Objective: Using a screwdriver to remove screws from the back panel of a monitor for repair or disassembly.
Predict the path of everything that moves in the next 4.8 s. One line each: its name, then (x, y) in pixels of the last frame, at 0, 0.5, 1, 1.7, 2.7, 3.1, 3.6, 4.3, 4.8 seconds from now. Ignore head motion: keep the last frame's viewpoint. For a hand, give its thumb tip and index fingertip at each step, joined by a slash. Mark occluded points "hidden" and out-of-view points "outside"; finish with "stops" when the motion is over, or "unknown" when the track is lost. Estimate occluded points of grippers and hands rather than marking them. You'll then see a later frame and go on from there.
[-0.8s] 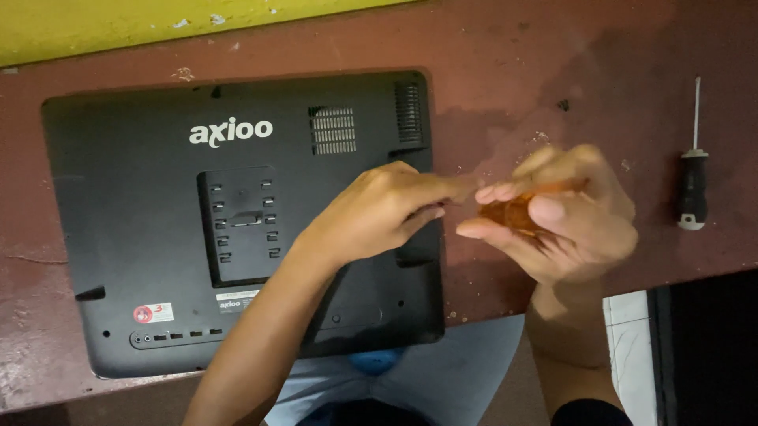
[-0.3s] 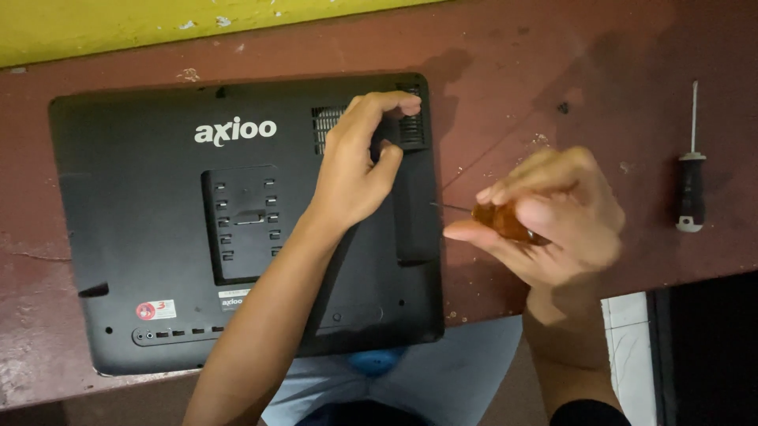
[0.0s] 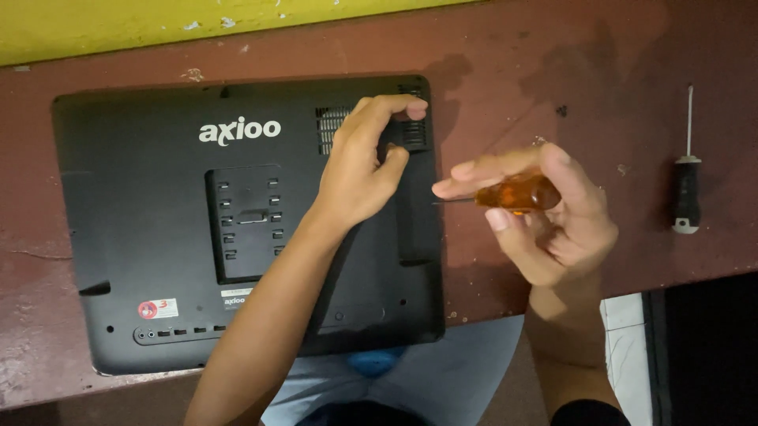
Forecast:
orange-handled screwdriver: (503, 195) (504, 203) (461, 202) (511, 201) (501, 207) (491, 214) (492, 212) (498, 194) (490, 209)
right hand: (491, 207)/(552, 154) (505, 219)/(545, 171) (448, 226)/(437, 174) (511, 207)/(481, 144) (463, 215)/(501, 182) (477, 235)/(474, 177) (490, 227)/(462, 173) (483, 211)/(476, 162) (495, 221)/(461, 176)

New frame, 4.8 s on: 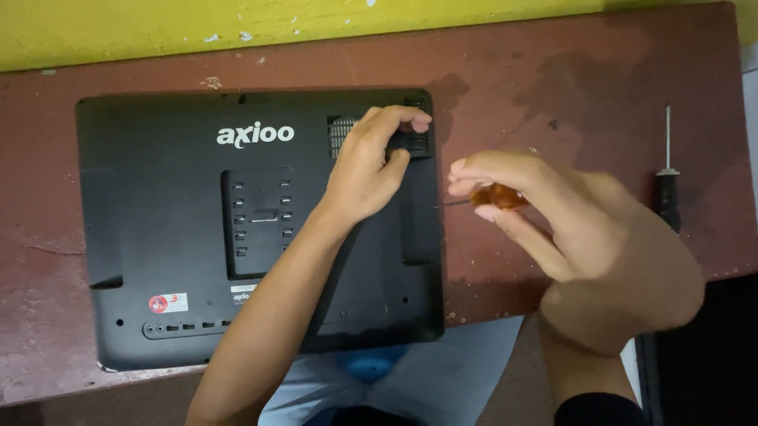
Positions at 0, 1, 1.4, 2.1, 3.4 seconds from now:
orange-handled screwdriver: (488, 198) (486, 196) (485, 190) (480, 191) (478, 175)
left hand: (392, 153)/(425, 121) (392, 154)/(425, 121) (391, 152)/(424, 120) (391, 154)/(425, 123) (391, 168)/(410, 132)
right hand: (493, 210)/(463, 168) (496, 208)/(466, 135) (448, 205)/(475, 162) (463, 202)/(472, 181) (444, 196)/(489, 123)

